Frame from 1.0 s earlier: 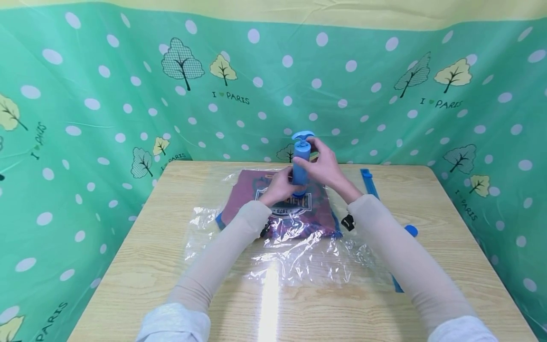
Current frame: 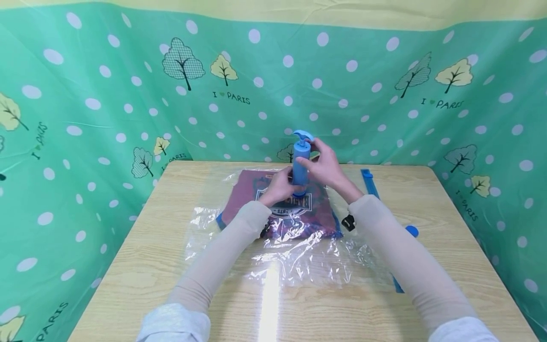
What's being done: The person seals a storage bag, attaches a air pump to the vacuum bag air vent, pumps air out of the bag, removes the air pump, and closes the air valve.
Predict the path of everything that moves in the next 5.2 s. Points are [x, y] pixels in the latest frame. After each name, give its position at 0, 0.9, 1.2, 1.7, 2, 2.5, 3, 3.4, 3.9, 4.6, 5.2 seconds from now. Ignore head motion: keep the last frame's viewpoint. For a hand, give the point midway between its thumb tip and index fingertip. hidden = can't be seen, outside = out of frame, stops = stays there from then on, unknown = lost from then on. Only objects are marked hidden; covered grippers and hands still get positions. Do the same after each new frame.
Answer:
right hand: [298, 148] [301, 142] [301, 133] [298, 134] [300, 129] [306, 76] [305, 84] [299, 138] [301, 120] [304, 79] [298, 137]

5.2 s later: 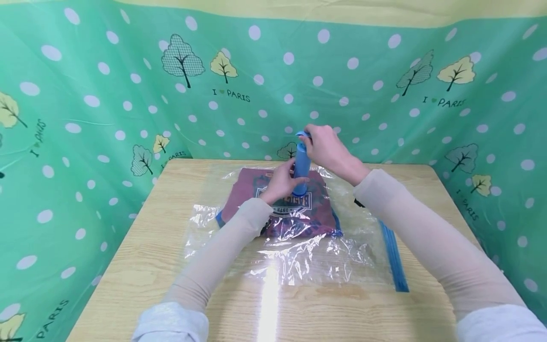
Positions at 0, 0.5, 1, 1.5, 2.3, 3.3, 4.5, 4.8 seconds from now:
right hand: [298, 135] [303, 83] [302, 79] [296, 136] [303, 70] [297, 125] [303, 85] [296, 130]

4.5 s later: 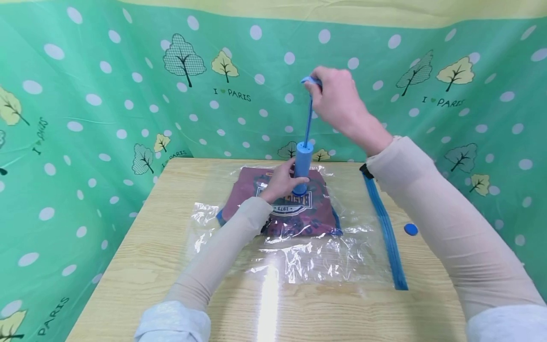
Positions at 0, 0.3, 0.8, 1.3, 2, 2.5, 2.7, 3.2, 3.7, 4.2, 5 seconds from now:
right hand: [304, 84] [297, 129] [301, 115] [305, 67] [298, 134] [310, 84] [314, 68] [304, 118] [303, 127] [311, 69] [300, 137]

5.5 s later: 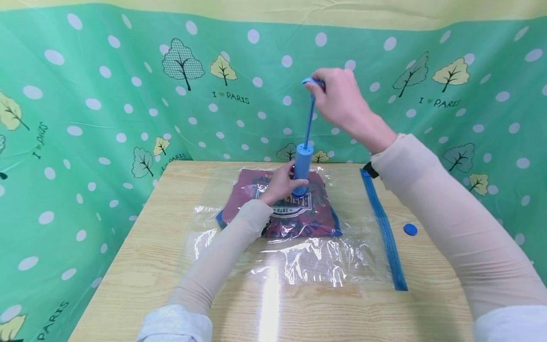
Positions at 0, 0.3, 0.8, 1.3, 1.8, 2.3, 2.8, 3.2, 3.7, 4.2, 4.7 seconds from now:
right hand: [304, 84] [306, 71] [297, 133] [300, 116] [308, 73] [299, 138] [304, 111] [309, 72] [301, 113] [302, 132] [308, 74]

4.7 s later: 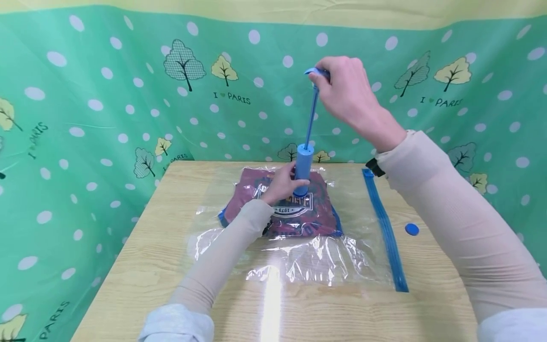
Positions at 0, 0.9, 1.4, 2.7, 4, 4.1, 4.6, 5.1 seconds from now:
right hand: [309, 75] [300, 140] [307, 80] [301, 110] [297, 143] [298, 143] [298, 116] [303, 82]

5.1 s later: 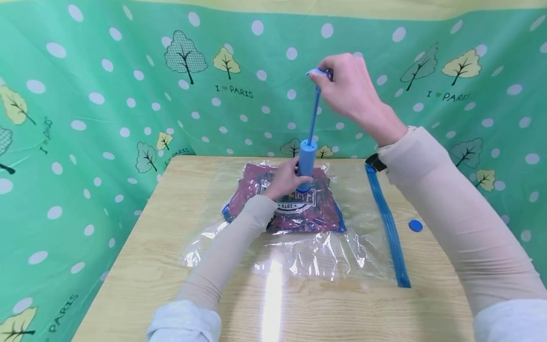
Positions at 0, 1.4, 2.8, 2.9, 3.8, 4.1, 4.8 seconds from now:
right hand: [309, 74] [301, 138] [301, 134] [301, 136] [303, 148] stops

